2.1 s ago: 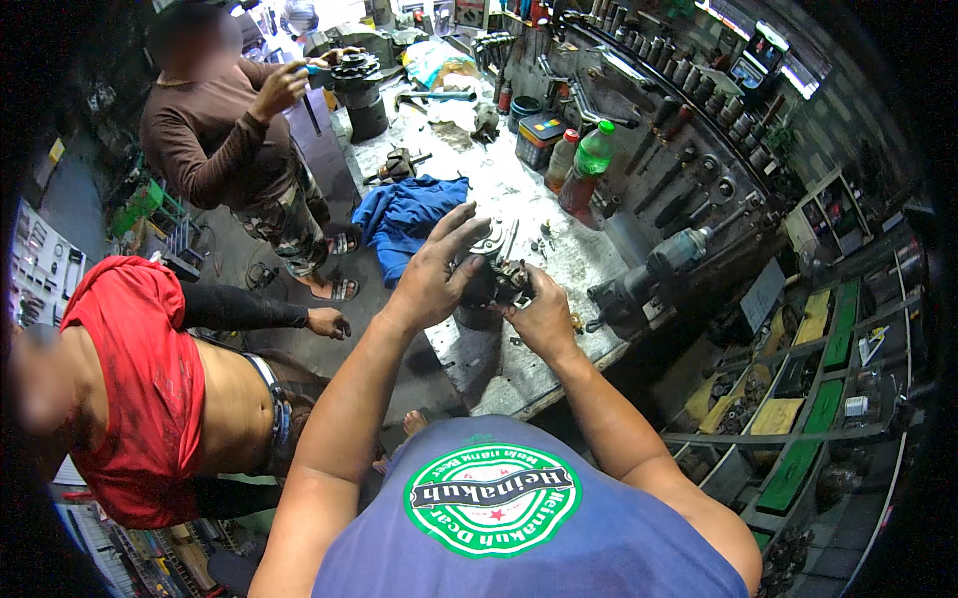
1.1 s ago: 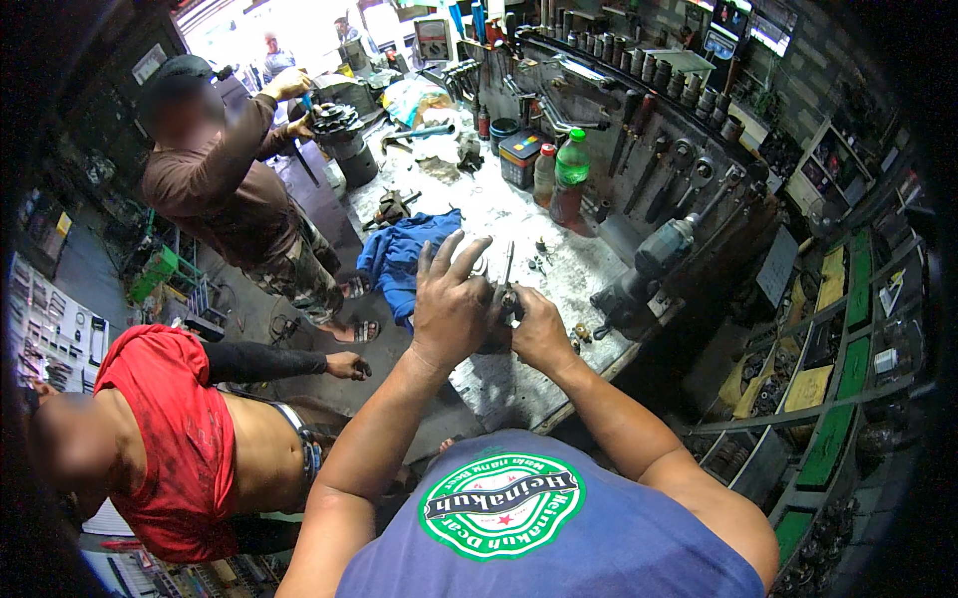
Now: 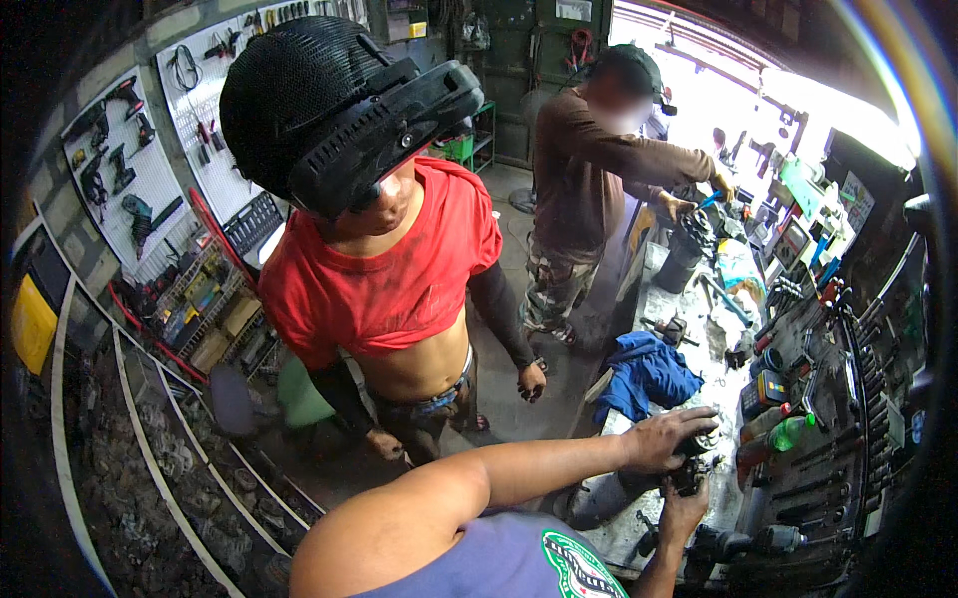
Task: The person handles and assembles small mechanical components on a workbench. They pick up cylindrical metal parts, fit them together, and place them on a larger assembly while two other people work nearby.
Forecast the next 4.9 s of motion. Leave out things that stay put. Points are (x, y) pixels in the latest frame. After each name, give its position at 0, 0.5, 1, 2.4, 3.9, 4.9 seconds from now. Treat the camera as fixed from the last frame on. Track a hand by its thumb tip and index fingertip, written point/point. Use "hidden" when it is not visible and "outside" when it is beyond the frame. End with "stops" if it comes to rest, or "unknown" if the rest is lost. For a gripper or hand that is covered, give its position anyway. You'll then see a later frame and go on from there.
brass terminal clamp: hidden hidden hidden (669, 537) (695, 475) (694, 474)
right hand: (668, 479)/(687, 468) (666, 476)/(690, 465) (693, 478)/(708, 468) (662, 542)/(674, 538) (689, 494)/(713, 466) (691, 489)/(711, 466)

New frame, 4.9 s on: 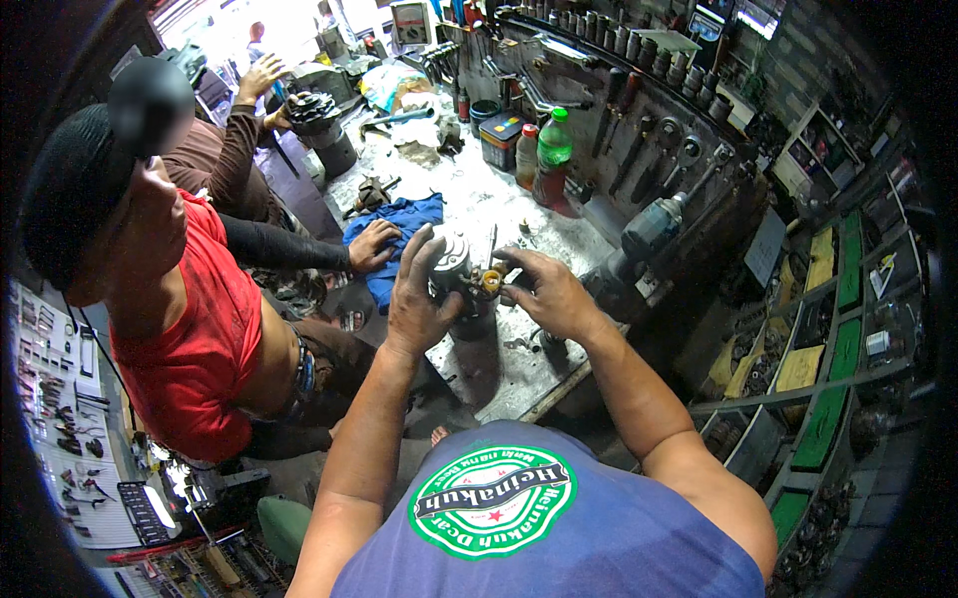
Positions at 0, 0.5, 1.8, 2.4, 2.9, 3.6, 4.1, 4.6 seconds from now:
black solenoid cap with terminal studs: (481, 287) (481, 287) (553, 265) stops
black solenoid cap with terminal studs: (551, 342) (551, 342) (551, 342) (554, 330) (485, 282) stops
brass terminal clamp: (491, 278) (526, 253) (546, 306) stops
silver terminal clamp: hidden hidden hidden hidden (455, 308) (458, 308) (445, 313) (425, 313)
left hand: (449, 290)/(439, 236) (448, 292)/(439, 238) (453, 291)/(440, 240) (450, 288)/(439, 239) (450, 289)/(444, 244) (454, 308)/(431, 247) (431, 325)/(424, 316) (442, 319)/(441, 305)
right hand: (507, 288)/(497, 255) (535, 272)/(534, 251) (542, 276)/(556, 254) (541, 346)/(557, 314) (485, 310)/(486, 264) stops

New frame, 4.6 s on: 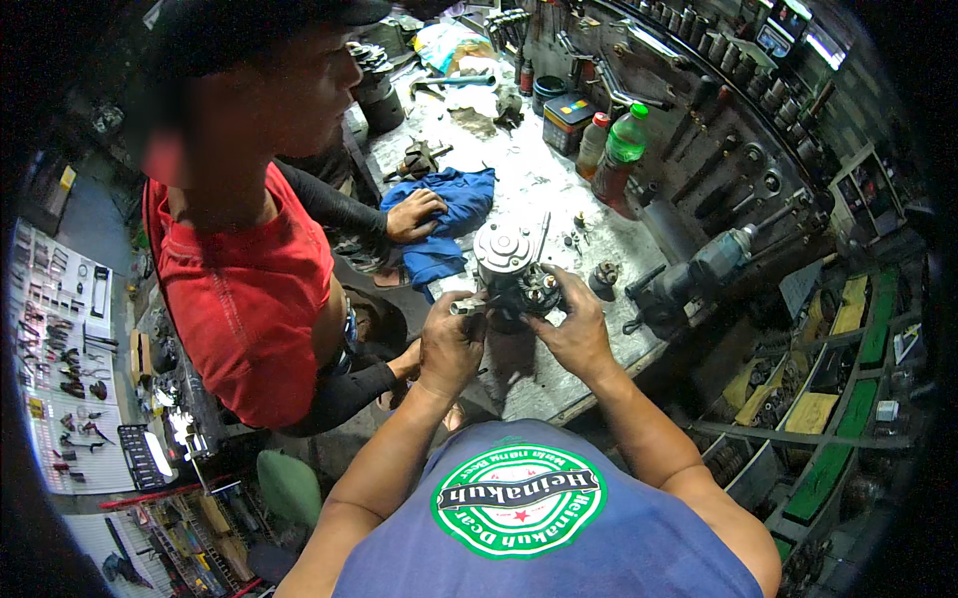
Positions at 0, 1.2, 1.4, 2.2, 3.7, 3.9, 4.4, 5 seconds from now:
brass terminal clamp: (588, 307) (588, 307) (588, 307) (588, 307) (550, 279) stops
silver terminal clamp: (467, 305) (466, 294) (467, 292) (466, 291) stops
right hand: (528, 316)/(544, 265) (523, 315)/(546, 258) (532, 319)/(558, 251) (608, 293)/(617, 273) (580, 313)/(579, 302) (583, 295)/(572, 294) (585, 279)/(576, 263) (771, 260)/(757, 250)

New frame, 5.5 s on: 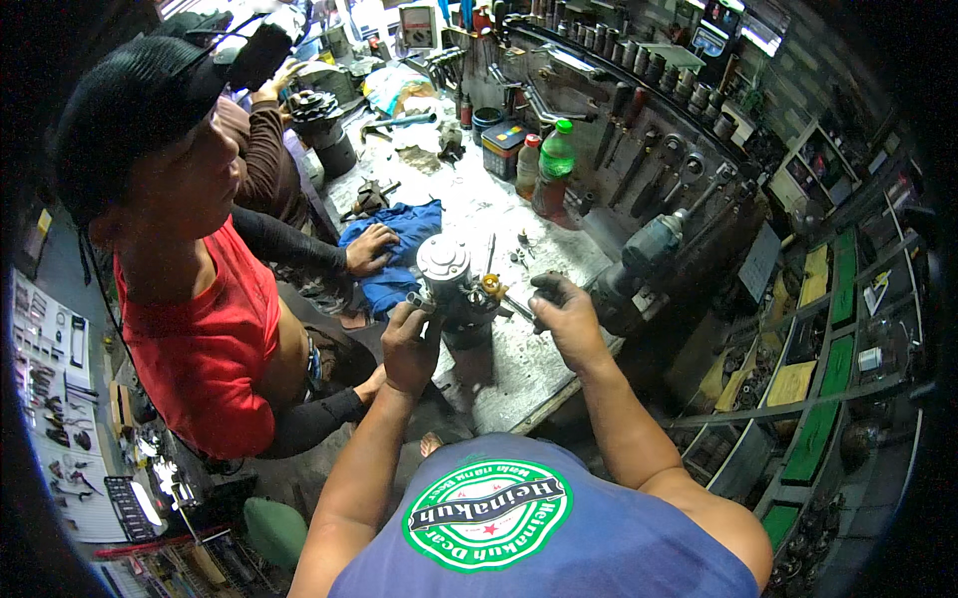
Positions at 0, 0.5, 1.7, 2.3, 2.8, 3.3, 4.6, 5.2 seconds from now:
black solenoid cap with terminal studs: (481, 295) (481, 295) (481, 295) (481, 295) (484, 297) (489, 304) (504, 360) (504, 363)
brass terminal clamp: (491, 284) (489, 286) (524, 333) hidden hidden hidden hidden hidden
silver terminal clamp: (421, 303) (418, 303) (414, 300) (415, 300) (421, 299) (425, 314) hidden (467, 366)
left hand: (434, 317)/(433, 310) (434, 323)/(430, 310) (433, 318)/(427, 317) (433, 318)/(430, 315) (436, 319)/(432, 312) (437, 326)/(435, 313) (450, 376)/(458, 360) (455, 375)/(458, 360)
right hand: (529, 301)/(531, 284) (492, 317)/(507, 270) (524, 343)/(528, 330) (509, 330)/(523, 296) (476, 319)/(489, 279) (477, 328)/(493, 284) (497, 375)/(509, 342) (495, 377)/(507, 348)

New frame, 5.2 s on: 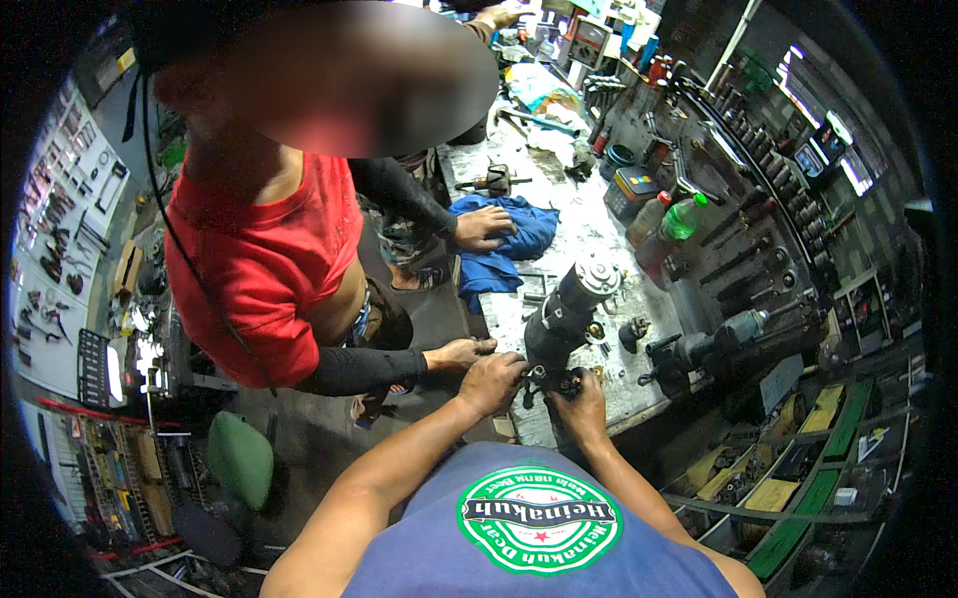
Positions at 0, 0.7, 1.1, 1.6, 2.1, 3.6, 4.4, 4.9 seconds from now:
black solenoid cap with terminal studs: (633, 333) (631, 331) (631, 330) (637, 352) (617, 331) (595, 321) stops
silver terminal clamp: (531, 374) (509, 372) (508, 371) (507, 371) (509, 368) (510, 370) (512, 370) (534, 373)
left hand: (517, 378)/(525, 366) (508, 377)/(512, 356) (511, 379)/(510, 359) (505, 377)/(510, 356) (508, 376)/(511, 356) (512, 377)/(515, 357) (506, 373)/(514, 356) (567, 322)/(552, 266)
right hand: (551, 394)/(573, 371) (618, 340)/(650, 327) (613, 334)/(632, 324) (653, 348)/(637, 345) (598, 344)/(621, 318) (577, 339)/(607, 305) stops

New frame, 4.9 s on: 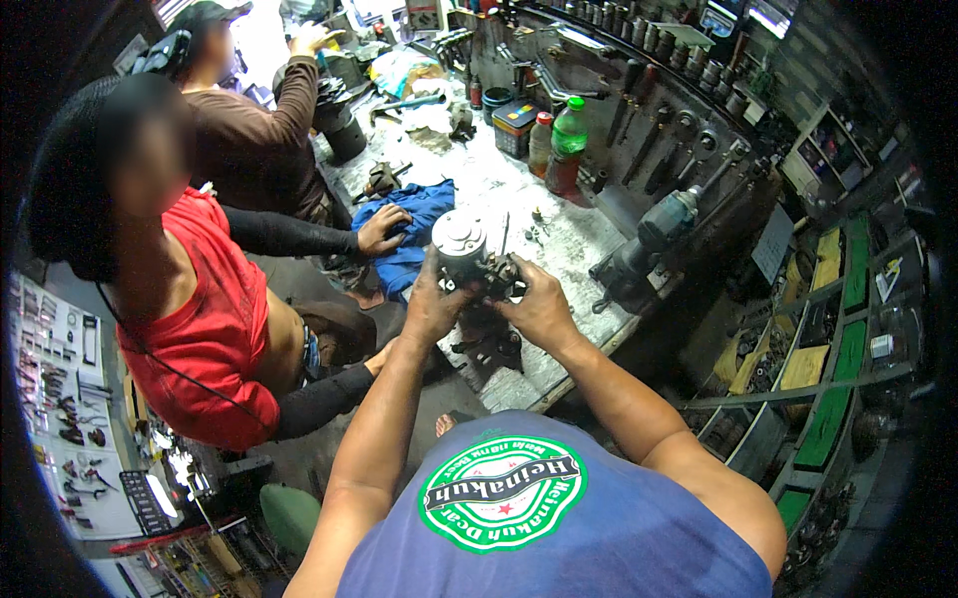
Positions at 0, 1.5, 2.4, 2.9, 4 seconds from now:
right hand: (489, 301)/(505, 256) (515, 283)/(520, 252) (529, 316)/(547, 277) (532, 351)/(547, 320) (532, 354)/(546, 329)

